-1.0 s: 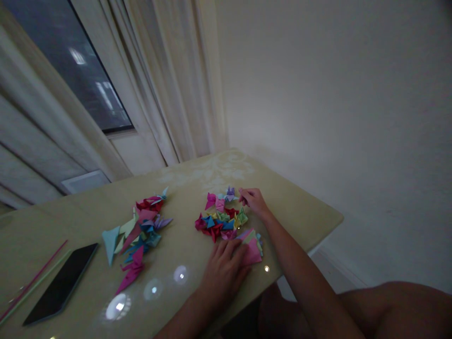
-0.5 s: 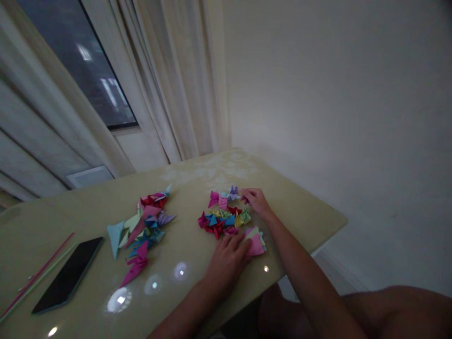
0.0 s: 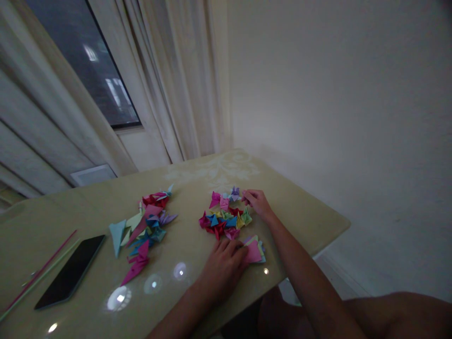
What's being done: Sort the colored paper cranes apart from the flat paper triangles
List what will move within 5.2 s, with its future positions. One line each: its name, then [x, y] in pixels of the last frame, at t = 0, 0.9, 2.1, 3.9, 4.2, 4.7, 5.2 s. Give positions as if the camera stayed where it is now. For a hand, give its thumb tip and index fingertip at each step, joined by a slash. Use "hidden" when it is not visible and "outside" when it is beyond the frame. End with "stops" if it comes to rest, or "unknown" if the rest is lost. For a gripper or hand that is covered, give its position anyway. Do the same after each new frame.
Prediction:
pink paper triangle: [145, 219] [145, 219] [145, 219] hidden [157, 199] [204, 204] [222, 232]
stack of paper triangles with pink top: [252, 252] [247, 248] [243, 245] stops
left hand: [245, 261]/[249, 250] [245, 260]/[242, 236] [239, 254]/[238, 240] unknown
right hand: [242, 190]/[242, 201] [239, 195]/[236, 199] [242, 205]/[242, 201] [239, 203]/[240, 204] stops

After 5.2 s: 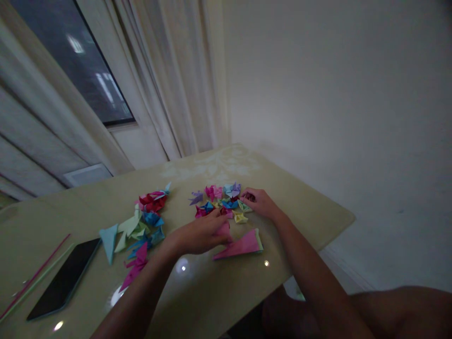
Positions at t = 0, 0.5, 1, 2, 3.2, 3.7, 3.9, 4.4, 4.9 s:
pink paper triangle: [224, 232] [225, 235] [247, 238] [220, 275] stops
blue paper crane: [151, 218] [151, 218] [151, 218] hidden [259, 179] [252, 188] [249, 189] [247, 190] [244, 190]
light green paper crane: hidden hidden hidden hidden hidden hidden [180, 223] [191, 213] [217, 211]
blue paper crane: hidden hidden hidden [132, 246] hidden hidden hidden [167, 218] [172, 221]
large magenta paper crane: [136, 266] [136, 266] [136, 266] [136, 266] [136, 266] [137, 256] [138, 256] [134, 260] [134, 260]
left hand: [234, 242]/[235, 227] [235, 238]/[225, 247] [259, 253]/[253, 229] [169, 221]/[172, 214] [171, 226]/[166, 219] [188, 226]/[182, 210] [182, 227]/[181, 213] [186, 224]/[190, 211] [201, 226]/[205, 214]
right hand: [241, 200]/[240, 200] [241, 199]/[240, 201] [240, 200]/[240, 201] [240, 197]/[240, 199] [261, 178]/[262, 181] [255, 183]/[255, 187] [252, 183]/[252, 188] [242, 187]/[241, 187] [223, 205]/[223, 206]

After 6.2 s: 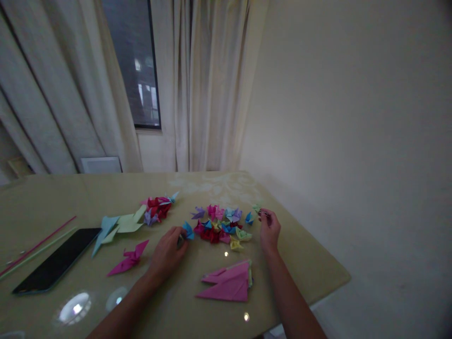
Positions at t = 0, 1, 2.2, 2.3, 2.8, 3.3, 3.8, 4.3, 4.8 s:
light green paper crane: [258, 210] [261, 216] [256, 222] stops
blue paper crane: [188, 232] [185, 226] [204, 232] [209, 235] [254, 211] [268, 215] [266, 221] [266, 223] [263, 226]
left hand: [184, 240]/[186, 239] [186, 234]/[187, 232] [196, 242]/[199, 240] [200, 247]/[205, 246] [185, 241]/[184, 230] [184, 241]/[185, 232] [191, 236]/[190, 234] [192, 236]/[191, 235] [193, 238]/[193, 237]
right hand: [262, 212]/[260, 210] [266, 215]/[269, 217] [232, 225]/[232, 221] [218, 240]/[219, 233] [254, 214]/[255, 217] [269, 213]/[270, 219] [270, 214]/[271, 221] [270, 214]/[271, 222] [268, 215]/[268, 224]

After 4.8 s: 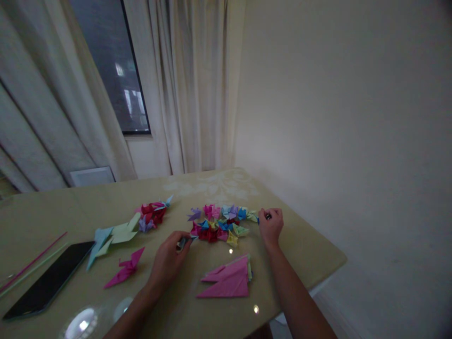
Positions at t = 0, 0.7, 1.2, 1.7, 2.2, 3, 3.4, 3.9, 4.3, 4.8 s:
blue paper crane: [259, 219] [245, 210] [243, 220] stops
small pale blue paper crane: [185, 241] [192, 234] [209, 241] [211, 238] [213, 240] [217, 243] stops
large magenta paper crane: [126, 269] [126, 269] [126, 269] [134, 264] [202, 241] [232, 213] stops
light green folded papers: [122, 233] [122, 233] [122, 233] [122, 233] [122, 233] [122, 233] [132, 228] [164, 184] [202, 197] [202, 197]
light blue paper crane: [167, 202] [167, 202] [167, 202] [167, 202] [167, 202] [167, 202] [167, 202] [167, 207] [166, 211] [165, 216]
left hand: [190, 240]/[190, 239] [196, 238]/[192, 232] [199, 244]/[199, 234] [158, 247]/[171, 241] [203, 260]/[212, 250] [152, 231]/[152, 219] [128, 231]/[128, 233] [169, 190]/[165, 195] [186, 197]/[182, 190] [158, 226]/[155, 226]
right hand: [264, 209]/[264, 217] [248, 208]/[249, 212] [212, 241]/[213, 242] [214, 242]/[216, 242] [209, 249]/[205, 239] [235, 214]/[234, 215] [241, 211]/[240, 209] [238, 213]/[236, 213] stops

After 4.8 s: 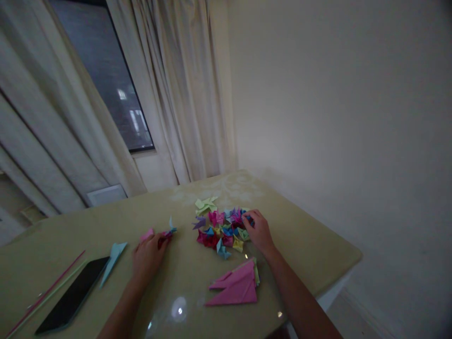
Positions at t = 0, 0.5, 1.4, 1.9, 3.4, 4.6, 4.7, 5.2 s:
light blue paper crane: [172, 227] [175, 238] [211, 261] [211, 253] [257, 215] stops
small magenta paper crane: hidden hidden [165, 242] [165, 242] [174, 237] [258, 204] [257, 205] [254, 206]
dark red paper crane: hidden hidden [159, 251] [159, 251] [159, 251] [159, 251] [165, 246] [172, 249]
left hand: [165, 238]/[164, 238] [165, 243]/[168, 240] [203, 273]/[214, 265] [202, 257]/[203, 249] [172, 242]/[172, 237] [161, 246]/[165, 247] [164, 245]/[167, 245] [172, 247]/[175, 247]
right hand: [244, 216]/[241, 218] [240, 217]/[239, 220] [211, 253]/[206, 248] [216, 246]/[217, 247] [248, 214]/[245, 213] [262, 207]/[260, 205] [261, 207]/[259, 205] [247, 214]/[243, 212]

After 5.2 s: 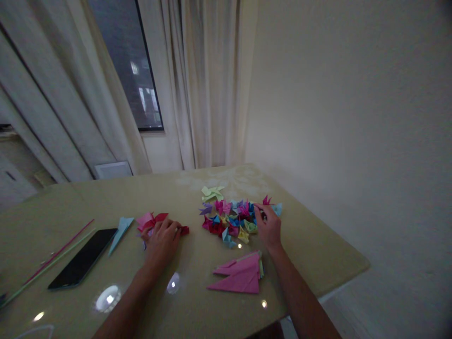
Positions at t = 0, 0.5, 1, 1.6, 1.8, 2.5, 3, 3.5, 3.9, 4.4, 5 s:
dark red paper crane: [183, 231] [215, 233] [212, 241] stops
dark red paper crane: hidden [163, 232] [169, 227] [219, 229] [235, 218] [244, 217] [227, 220] stops
red paper crane: [156, 220] [156, 220] [156, 220] [156, 220] [156, 220] [191, 220] [205, 229] [217, 240] [252, 206] [285, 212] [286, 215]
pink and red paper triangles: [145, 221] [145, 221] [145, 221] [145, 221] [145, 221] [145, 221] [145, 221] [145, 221] [145, 221] [175, 214] [179, 214]
lavender paper crane: [145, 242] [145, 242] [145, 242] [145, 242] [145, 242] [145, 242] [145, 242] [145, 242] [145, 242] [169, 231] [163, 221]
left hand: [178, 228]/[181, 228] [206, 239]/[212, 236] [171, 228]/[172, 230] [195, 229]/[195, 218] [163, 225]/[162, 218] [190, 226]/[186, 218] [199, 235]/[203, 227] [207, 248]/[217, 233] [187, 227]/[189, 213] [168, 225]/[165, 218] [165, 222]/[164, 210]
right hand: [257, 208]/[252, 205] [220, 237]/[215, 237] [219, 235]/[216, 234] [227, 232]/[226, 233] [241, 221]/[241, 223] [248, 220]/[248, 221] [239, 220]/[239, 223] [225, 234]/[223, 225] [261, 204]/[260, 205] [291, 209]/[295, 211] [265, 208]/[265, 204]

